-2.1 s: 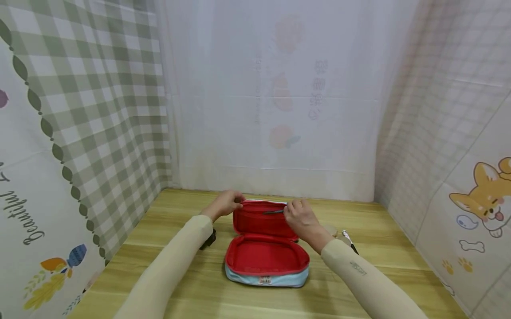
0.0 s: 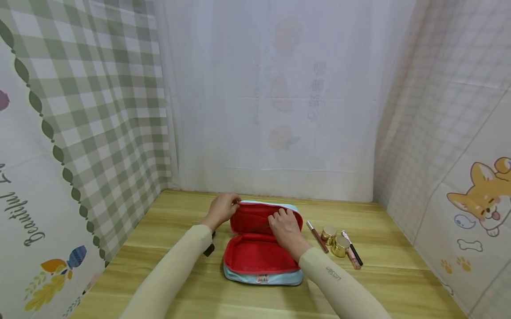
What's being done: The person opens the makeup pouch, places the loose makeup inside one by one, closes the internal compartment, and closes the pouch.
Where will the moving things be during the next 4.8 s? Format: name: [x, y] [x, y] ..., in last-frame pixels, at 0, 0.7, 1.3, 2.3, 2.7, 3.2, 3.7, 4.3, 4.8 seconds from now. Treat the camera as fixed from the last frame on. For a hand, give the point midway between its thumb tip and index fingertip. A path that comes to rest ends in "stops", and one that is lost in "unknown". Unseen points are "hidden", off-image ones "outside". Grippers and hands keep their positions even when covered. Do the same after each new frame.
right hand: [281, 224] [283, 225] [303, 223] [366, 230] [369, 248] [366, 249] [362, 255] stops

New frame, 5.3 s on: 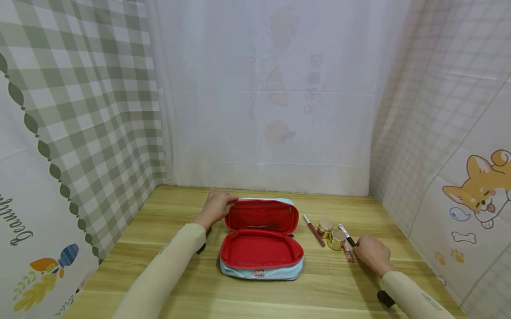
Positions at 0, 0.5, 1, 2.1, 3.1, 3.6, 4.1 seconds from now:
black makeup pen with white patterned cap: [352, 241] [353, 240] [354, 231] [334, 211] [300, 214] [286, 209] [280, 207]
right hand: [365, 255] [369, 254] [369, 242] [347, 217] [315, 218] [301, 212] [295, 208]

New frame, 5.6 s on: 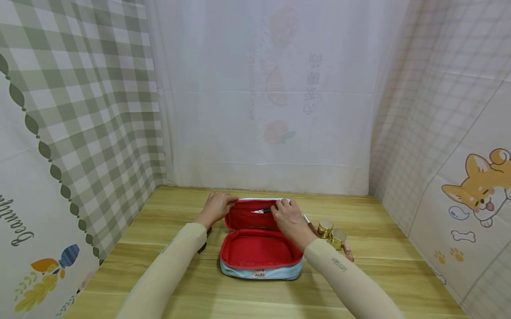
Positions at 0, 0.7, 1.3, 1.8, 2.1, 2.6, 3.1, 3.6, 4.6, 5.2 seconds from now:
black makeup pen with white patterned cap: [267, 211] [264, 213] [260, 220] [259, 221] [258, 226] stops
right hand: [280, 210] [279, 215] [277, 217] [277, 217] [278, 214] [282, 218] [298, 211] [324, 217] [357, 246] [359, 255]

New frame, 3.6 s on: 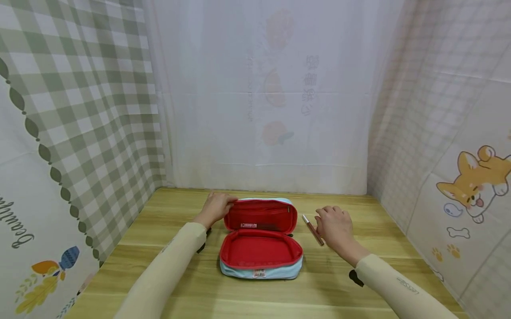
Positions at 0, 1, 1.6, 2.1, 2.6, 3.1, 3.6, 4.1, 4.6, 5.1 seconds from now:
pink makeup tube: hidden [347, 246] [347, 248] [350, 239] [352, 226] [341, 216] [324, 213] [306, 214] [287, 213] [275, 207]
right hand: [323, 216] [355, 245] [357, 254] [363, 250] [366, 235] [355, 225] [338, 218] [321, 219] [302, 215] [290, 210]

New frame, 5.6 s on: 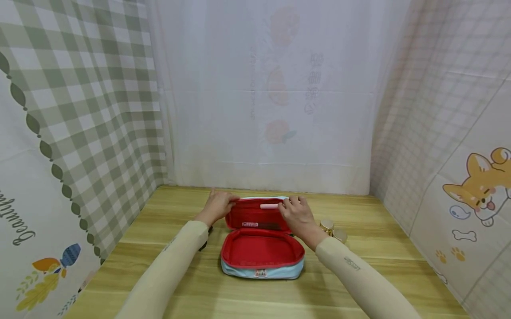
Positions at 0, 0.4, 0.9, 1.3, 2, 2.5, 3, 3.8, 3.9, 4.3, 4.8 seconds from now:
pink makeup tube: [273, 206] [269, 209] [264, 210] [263, 210] [259, 219] stops
right hand: [288, 206] [283, 207] [280, 209] [275, 212] [275, 216] [282, 218] [308, 214] [323, 237] stops

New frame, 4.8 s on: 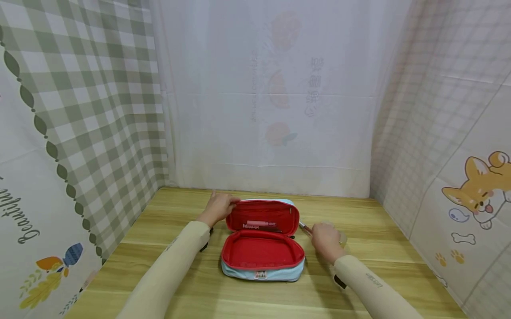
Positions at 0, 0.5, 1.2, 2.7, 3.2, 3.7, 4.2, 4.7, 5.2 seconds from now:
reddish-brown makeup pencil with silver cap: [311, 232] [314, 213] [298, 208] [263, 214] [259, 218] stops
right hand: [324, 239] [329, 221] [313, 213] [279, 213] [276, 219] [278, 219] [279, 217] [287, 217] [296, 222]

